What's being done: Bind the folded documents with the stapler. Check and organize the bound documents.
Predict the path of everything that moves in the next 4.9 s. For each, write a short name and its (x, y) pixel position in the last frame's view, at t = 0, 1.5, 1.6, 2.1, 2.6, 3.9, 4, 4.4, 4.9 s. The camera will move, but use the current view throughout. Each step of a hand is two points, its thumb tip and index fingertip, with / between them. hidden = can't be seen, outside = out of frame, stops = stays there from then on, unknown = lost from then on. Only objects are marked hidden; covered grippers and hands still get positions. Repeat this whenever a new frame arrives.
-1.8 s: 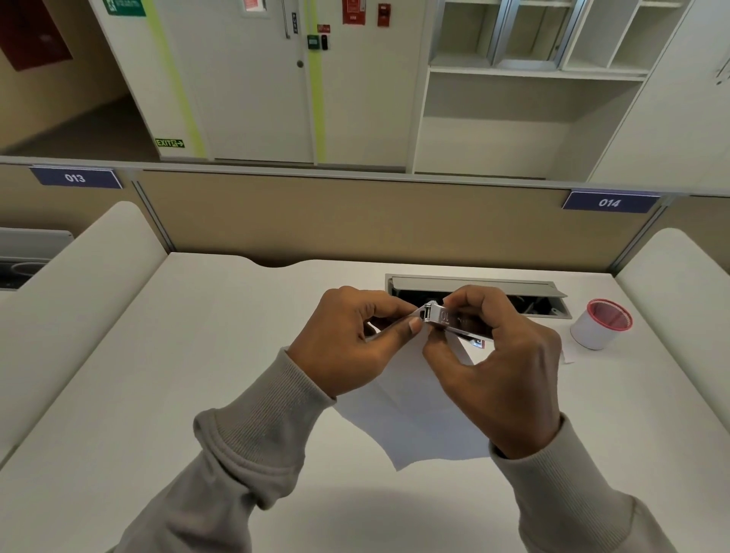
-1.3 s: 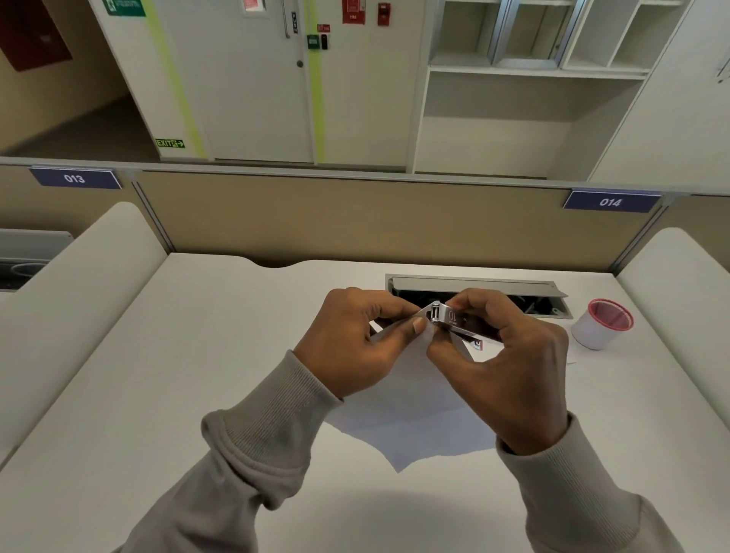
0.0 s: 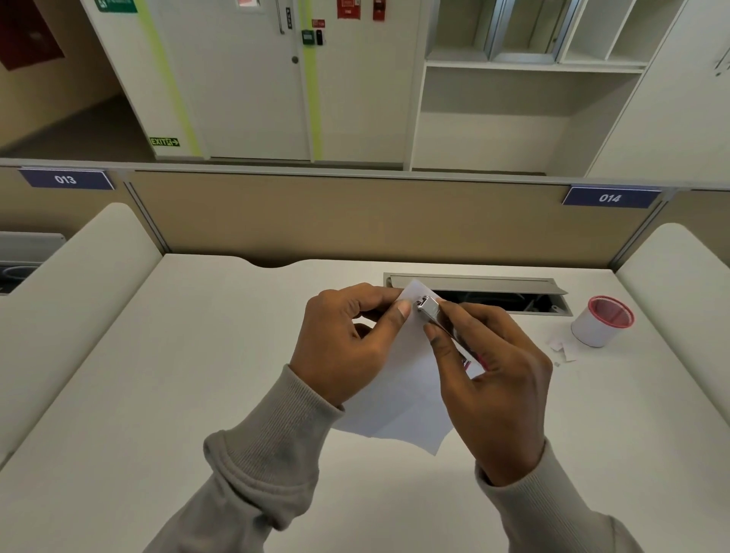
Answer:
stack of printed white papers: (401, 382) (404, 361) (403, 364) (401, 374) (406, 370) (395, 315) (391, 309) (381, 314) (388, 302)
small metal stapler with pink ends: (445, 328) (445, 317) (441, 320) (444, 334) (457, 318) (474, 278) (475, 288) (456, 327) (452, 329)
left hand: (407, 300)/(412, 286) (403, 288)/(404, 278) (402, 288)/(403, 279) (410, 294)/(412, 284) (407, 287)/(409, 280) (387, 274)/(389, 275) (383, 275)/(382, 275) (374, 280)/(373, 279) (379, 275)/(379, 278)
right hand: (432, 328)/(445, 300) (435, 307)/(438, 285) (433, 311)/(435, 286) (453, 314)/(432, 300) (440, 312)/(443, 291) (473, 272)/(476, 259) (473, 278)/(476, 271) (460, 332)/(469, 325) (454, 336)/(453, 342)

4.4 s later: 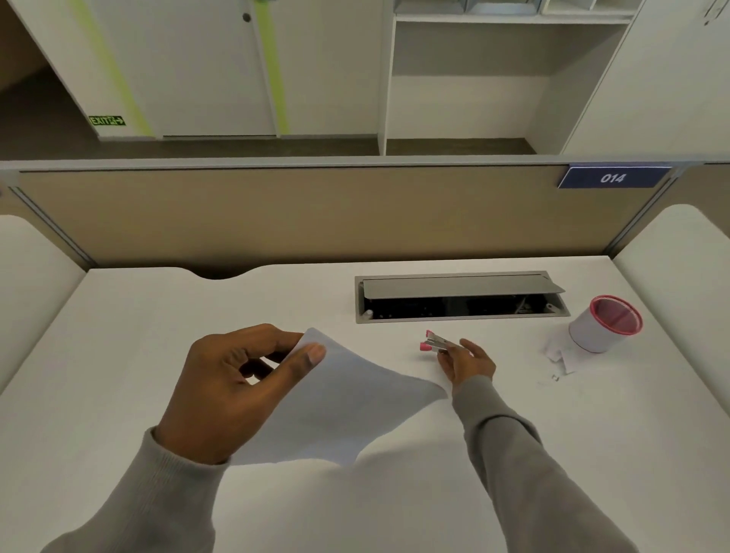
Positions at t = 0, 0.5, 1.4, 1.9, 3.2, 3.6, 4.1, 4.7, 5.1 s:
stack of printed white papers: (331, 401) (341, 380) (303, 400) (316, 500) outside outside outside outside outside
small metal stapler with pink ends: (440, 343) (436, 344) (424, 357) hidden hidden hidden hidden hidden hidden
left hand: (318, 349)/(319, 343) (325, 341)/(328, 339) (301, 333)/(308, 328) (322, 380)/(327, 369) (325, 473)/(330, 455) (341, 473)/(341, 443) (347, 456)/(346, 425) (335, 408)/(299, 354) (392, 459)/(372, 436)
right hand: (446, 351)/(456, 341) (439, 354)/(438, 361) (422, 291)/(425, 281) (346, 394)/(343, 363) (361, 474)/(346, 430) (374, 472)/(358, 433) (382, 466)/(372, 417) (392, 438)/(386, 401) (357, 446)/(366, 413)

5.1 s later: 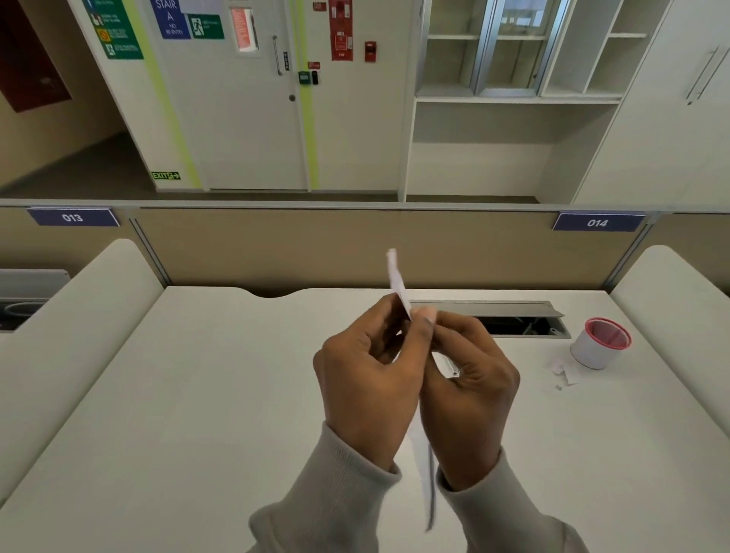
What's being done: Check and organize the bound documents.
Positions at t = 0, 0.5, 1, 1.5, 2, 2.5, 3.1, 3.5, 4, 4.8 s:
stack of printed white papers: (419, 410) (405, 372) (394, 392) (390, 402) (389, 403) (401, 411) (404, 393) (413, 388) (434, 323) (441, 314)
left hand: (434, 310)/(427, 288) (386, 310)/(398, 299) (378, 316)/(387, 314) (383, 315)/(392, 308) (387, 322)/(395, 312) (399, 319)/(407, 315) (399, 316)/(406, 314) (423, 317)/(426, 295) (421, 313)/(417, 294) (435, 305)/(431, 286)
right hand: (412, 328)/(416, 315) (424, 309)/(430, 268) (426, 312)/(426, 315) (408, 319)/(413, 312) (423, 316)/(419, 314) (429, 320)/(425, 319) (419, 317)/(431, 317) (446, 299)/(447, 313) (445, 300)/(459, 327) (448, 289)/(440, 302)

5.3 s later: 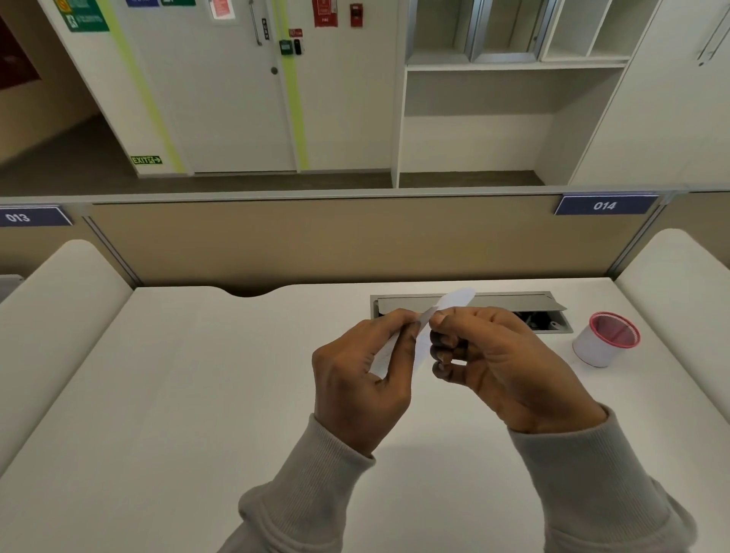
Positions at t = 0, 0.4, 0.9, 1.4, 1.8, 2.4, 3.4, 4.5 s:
stack of printed white papers: (422, 344) (427, 392) (425, 366) (423, 350) (412, 350) (412, 356) (389, 350) (376, 411)
left hand: (407, 326)/(404, 310) (414, 328)/(408, 301) (412, 329)/(412, 306) (382, 304)/(381, 289) (366, 298)/(362, 281) (365, 301)/(353, 293) (313, 278)/(319, 271) (331, 410)/(335, 412)
right hand: (432, 314)/(433, 337) (431, 315)/(418, 332) (432, 325)/(441, 347) (476, 319)/(474, 327) (582, 334)/(582, 337) (582, 379)/(578, 381) (449, 330)/(439, 304) (410, 410)/(416, 389)

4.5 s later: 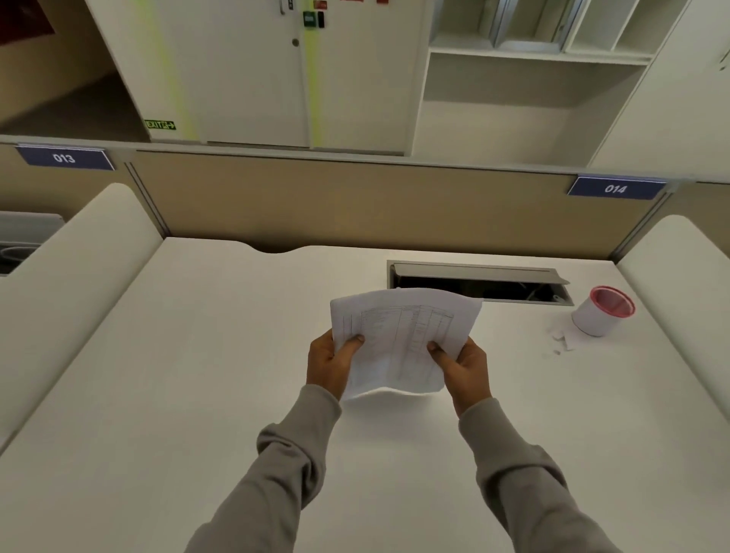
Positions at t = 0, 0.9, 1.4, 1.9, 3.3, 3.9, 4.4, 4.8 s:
stack of printed white papers: (399, 342) (394, 335) (410, 324) (397, 337) (396, 339) (396, 341) (397, 339) (405, 320)
left hand: (362, 337)/(366, 338) (359, 355)/(363, 348) (359, 317)/(338, 262) (344, 329)/(343, 316) (340, 355)/(342, 346) (342, 348)/(341, 347) (346, 352)/(342, 351) (338, 329)/(336, 312)
right hand: (429, 345)/(434, 329) (423, 354)/(429, 339) (442, 318)/(441, 306) (468, 332)/(476, 310) (444, 357)/(454, 339) (448, 360)/(449, 347) (443, 360)/(447, 353) (457, 344)/(460, 330)

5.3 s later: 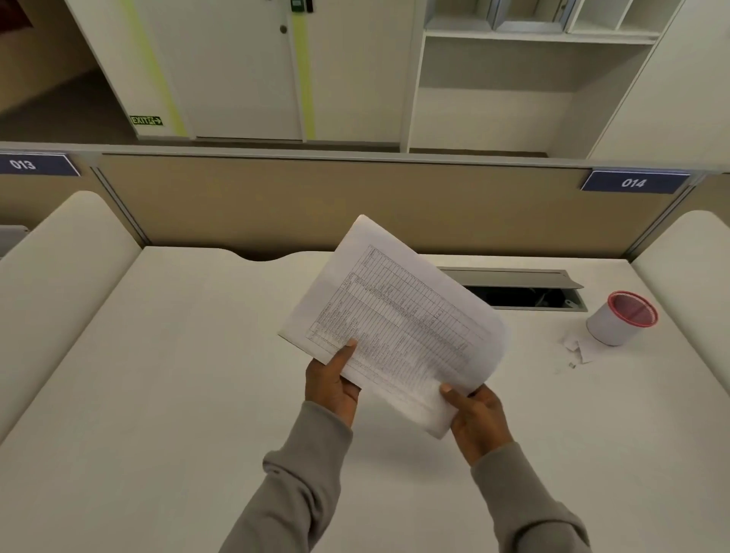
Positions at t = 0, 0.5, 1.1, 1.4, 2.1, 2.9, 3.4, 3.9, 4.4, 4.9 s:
stack of printed white papers: (397, 322) (395, 345) (391, 349) (398, 347) (398, 350) (393, 359) (390, 362) (393, 368) stops
left hand: (360, 344)/(348, 323) (354, 333)/(358, 322) (356, 339)/(357, 336) (360, 341)/(362, 332) (358, 356)/(360, 341) (303, 242)/(326, 225) (293, 253)/(323, 242) (291, 257)/(327, 250) (314, 258)/(332, 255) (305, 257)/(329, 254)
right hand: (441, 390)/(444, 367) (437, 349)/(454, 303) (424, 360)/(427, 343) (428, 358)/(433, 340) (422, 373)/(432, 351) (439, 369)/(434, 331) (443, 360)/(436, 325) (438, 362)/(436, 335) (445, 353)/(442, 328) (452, 349)/(441, 328)

